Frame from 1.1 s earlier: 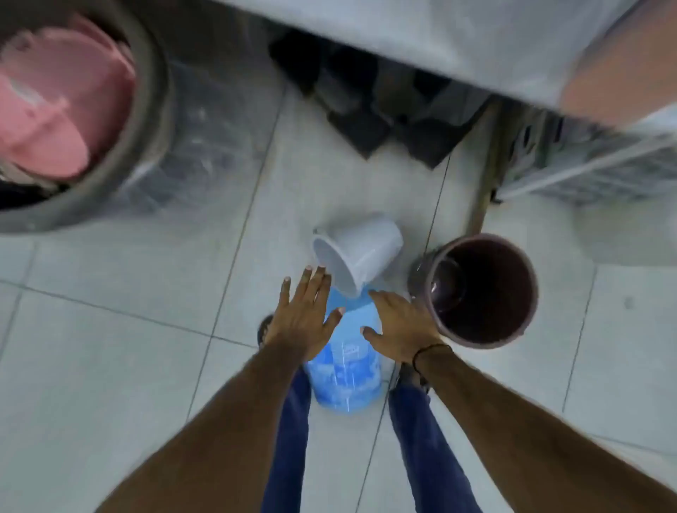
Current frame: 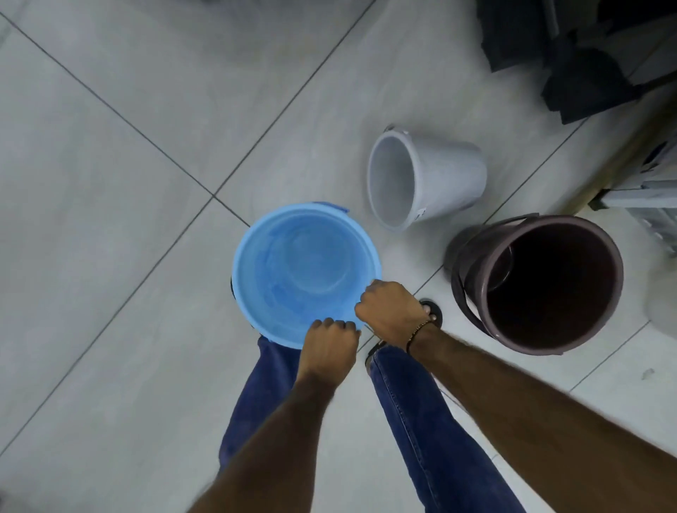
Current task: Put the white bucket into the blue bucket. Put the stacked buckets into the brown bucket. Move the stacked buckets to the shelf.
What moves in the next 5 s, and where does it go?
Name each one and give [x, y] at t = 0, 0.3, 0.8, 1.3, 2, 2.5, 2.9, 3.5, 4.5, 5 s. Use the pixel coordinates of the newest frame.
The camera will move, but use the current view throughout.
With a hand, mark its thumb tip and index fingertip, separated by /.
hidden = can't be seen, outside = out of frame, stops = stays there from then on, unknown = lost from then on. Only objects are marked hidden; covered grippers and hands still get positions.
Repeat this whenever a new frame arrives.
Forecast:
blue plastic bucket: [307, 274] [306, 277] [305, 283] [305, 283] [305, 283] [305, 283] [305, 283] [311, 281] outside [551, 302]
white plastic bucket: [425, 179] [425, 179] [416, 177] [418, 149] [427, 174] [378, 235] [311, 284] [311, 287] [630, 363] [532, 301]
left hand: [348, 347]/[342, 354] [354, 329]/[346, 325] [428, 207]/[413, 197] [421, 195]/[425, 187] [399, 212]/[403, 213] [265, 415]/[311, 386] [267, 367]/[280, 354] [306, 249]/[299, 193] outside [581, 265]/[577, 218]
right hand: [383, 311]/[377, 320] [379, 307]/[364, 294] [427, 172]/[413, 162] [472, 172]/[463, 177] [470, 220]/[471, 224] [466, 386]/[450, 377] [353, 351]/[349, 356] [348, 291]/[370, 285] outside [637, 306]/[642, 297]

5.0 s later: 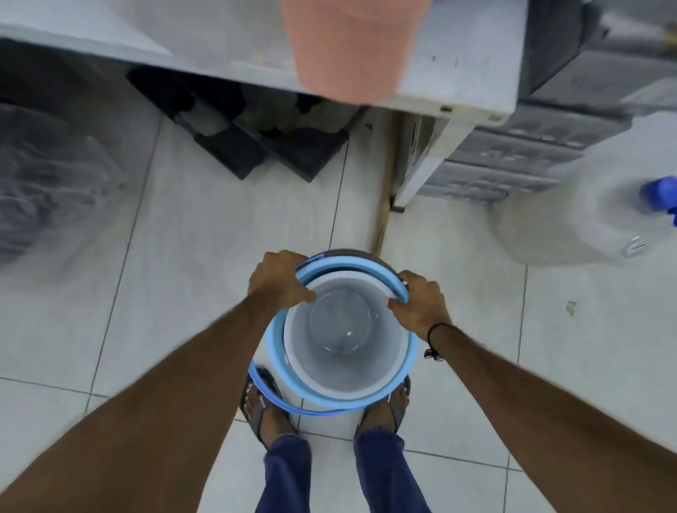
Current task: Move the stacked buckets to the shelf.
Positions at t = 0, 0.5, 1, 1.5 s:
blue plastic bucket: [343, 331] [347, 317] [300, 338] hidden
white plastic bucket: [346, 334] [350, 319] [301, 343] hidden
brown plastic bucket: [349, 254] [349, 254] [277, 388] hidden
left hand: [317, 298]/[302, 260] [317, 292]/[298, 273] [238, 311]/[207, 299] unknown
right hand: [389, 299]/[394, 287] [387, 292]/[416, 269] [346, 291]/[363, 303] unknown

